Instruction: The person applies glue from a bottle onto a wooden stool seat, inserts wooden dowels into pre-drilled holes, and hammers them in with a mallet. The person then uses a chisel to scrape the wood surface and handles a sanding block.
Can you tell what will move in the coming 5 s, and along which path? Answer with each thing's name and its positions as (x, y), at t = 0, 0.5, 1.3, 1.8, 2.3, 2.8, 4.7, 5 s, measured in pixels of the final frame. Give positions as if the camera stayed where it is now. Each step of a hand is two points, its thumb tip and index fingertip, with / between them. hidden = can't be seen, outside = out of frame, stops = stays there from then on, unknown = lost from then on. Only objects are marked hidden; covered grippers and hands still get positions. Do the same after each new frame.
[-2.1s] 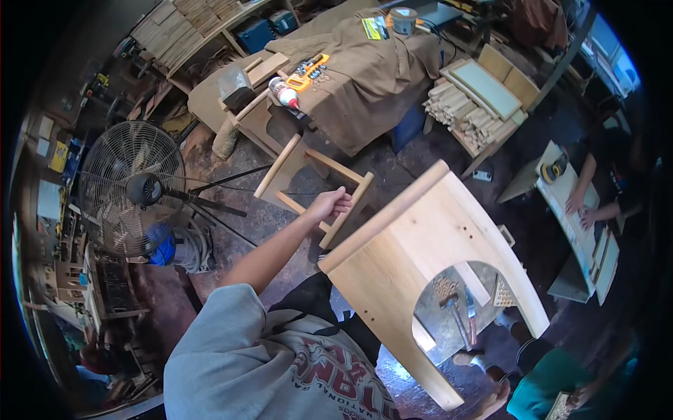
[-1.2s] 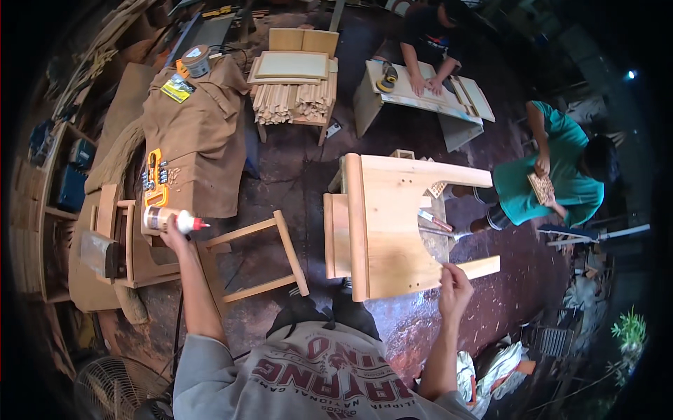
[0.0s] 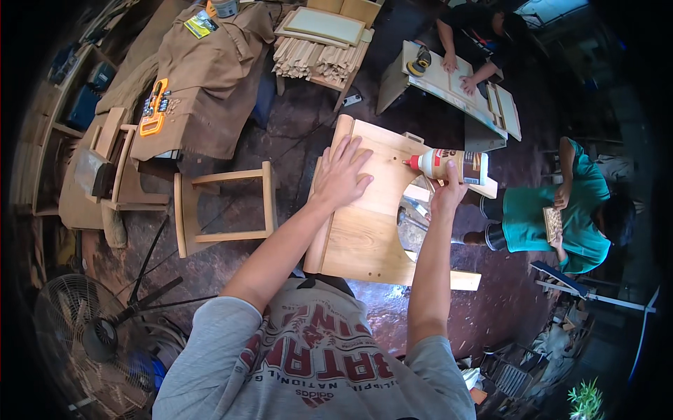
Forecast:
wood glue bottle with red cap: (450, 165) (429, 186) (443, 165) (425, 186) (464, 170) (447, 175) (413, 323) (404, 315)
right hand: (448, 160)/(462, 157) (409, 186)/(438, 169) (436, 168)/(449, 154) (404, 190)/(433, 171) (458, 176)/(467, 160) (433, 183)/(448, 164) (391, 327)/(414, 315) (385, 320)/(408, 309)

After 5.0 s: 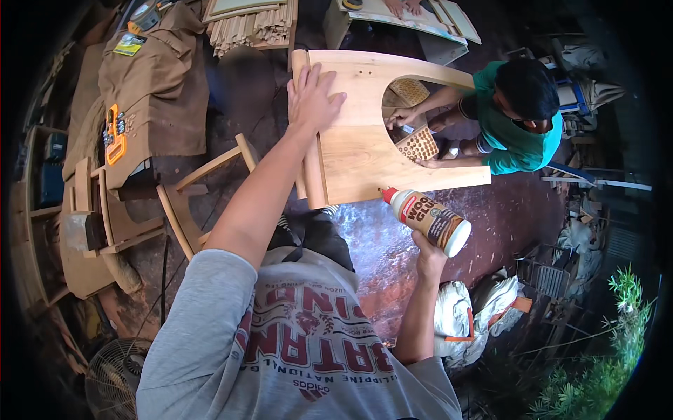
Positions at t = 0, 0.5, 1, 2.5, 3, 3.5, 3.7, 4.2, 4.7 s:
wood glue bottle with red cap: (429, 219) (391, 239) (433, 209) (117, 169) stops
handful of small wooden dowels: hidden hidden hidden (115, 127) (115, 127) (122, 131) (119, 134) (134, 111) (134, 120)
left hand: (341, 93)/(332, 70) (342, 93)/(332, 70) (334, 91)/(326, 70) (117, 178)/(126, 148) (138, 194)/(146, 178) (272, 303)/(275, 310) (258, 282)/(261, 285) (250, 273)/(255, 273) (250, 274)/(254, 274)
right hand: (412, 230)/(430, 212) (386, 240)/(404, 226) (424, 222)/(442, 199) (231, 147)/(233, 145) (131, 118)/(133, 114) (131, 124)/(131, 124) (129, 125)/(128, 126) (136, 103)/(137, 107) (137, 102)/(137, 107)

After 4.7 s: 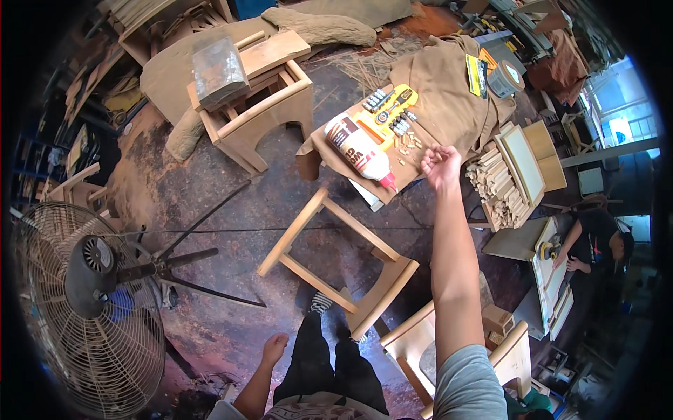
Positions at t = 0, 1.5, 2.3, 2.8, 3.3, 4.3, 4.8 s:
handful of small wooden dowels: (434, 160) (448, 417) outside outside outside (506, 409) hidden
left hand: (289, 333)/(290, 333) (447, 372)/(466, 383) (452, 415)/outside outside (478, 404)/(474, 410) (501, 389)/(500, 393) (494, 390)/(500, 385)
right hand: (446, 141)/(440, 143) (437, 403)/(441, 398) (523, 377)/(524, 372) (520, 373)/(522, 371) (520, 372)/(522, 371) (503, 399)/(507, 393) (524, 370)/(526, 368)

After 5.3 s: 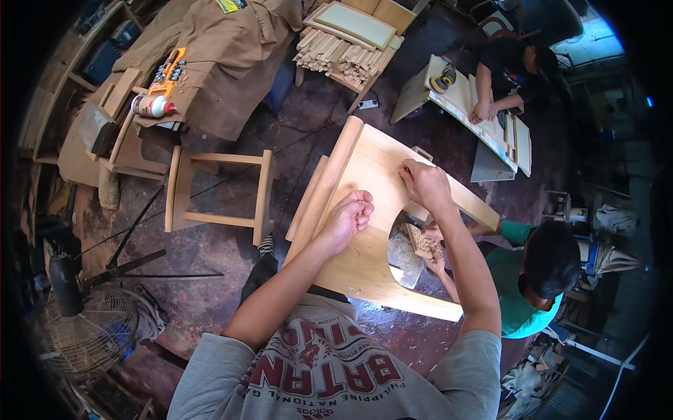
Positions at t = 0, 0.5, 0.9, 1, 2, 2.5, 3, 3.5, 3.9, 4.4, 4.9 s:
left hand: (364, 204)/(369, 197) (363, 202)/(367, 201) (359, 198)/(365, 199) (359, 198)/(367, 199) (358, 197)/(365, 199) (356, 197)/(364, 197) (356, 237)/(366, 231) (333, 252)/(343, 249) (297, 281)/(306, 283) (274, 272)/(280, 277) (302, 273)/(308, 277)
right hand: (404, 170)/(408, 167) (404, 193)/(403, 187) (412, 169)/(410, 163) (411, 166)/(410, 160) (403, 172)/(404, 168) (405, 174)/(404, 169) (361, 262)/(366, 248) (368, 301)/(369, 294) (368, 295)/(369, 290) (361, 292)/(363, 295) (363, 291)/(364, 289)

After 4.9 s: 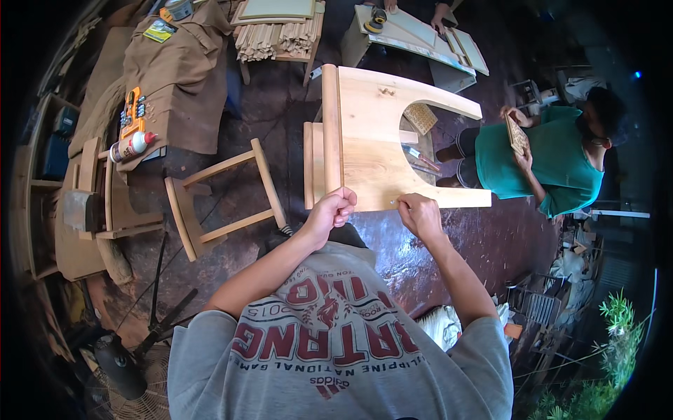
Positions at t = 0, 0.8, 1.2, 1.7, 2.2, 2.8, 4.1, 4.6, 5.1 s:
hammer with dark handle: (422, 169) (422, 169) (422, 169) (422, 169) (422, 169) (409, 166) (434, 216) (425, 216) (425, 216)
left hand: (346, 199)/(353, 200) (375, 211)/(374, 192) (368, 216)/(372, 204) (369, 217)/(373, 207) (371, 218)/(363, 185) (367, 198)/(353, 188) (378, 148)/(368, 126) unknown
right hand: (402, 200)/(401, 199) (395, 212)/(396, 206) (398, 201)/(398, 198) (398, 208)/(397, 202) (408, 223)/(408, 219) (416, 174)/(418, 168) (431, 248)/(436, 232) stops

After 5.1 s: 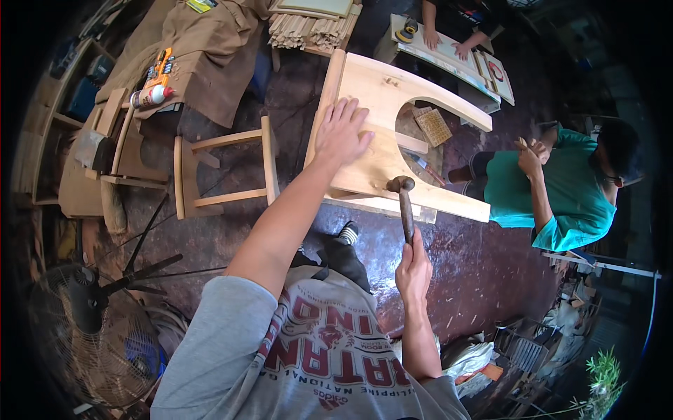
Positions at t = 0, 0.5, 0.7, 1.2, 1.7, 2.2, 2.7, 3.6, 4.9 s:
hammer with dark handle: (405, 205) (403, 200) (395, 200) (406, 199) (414, 174) (436, 81) (424, 87) (420, 88) (429, 81)
right hand: (409, 245)/(417, 225) (407, 241)/(416, 220) (404, 243)/(409, 223) (409, 242)/(416, 219) (421, 211)/(422, 189) (443, 117)/(444, 98) (435, 118)/(435, 100) (431, 117)/(431, 100) (435, 114)/(437, 100)

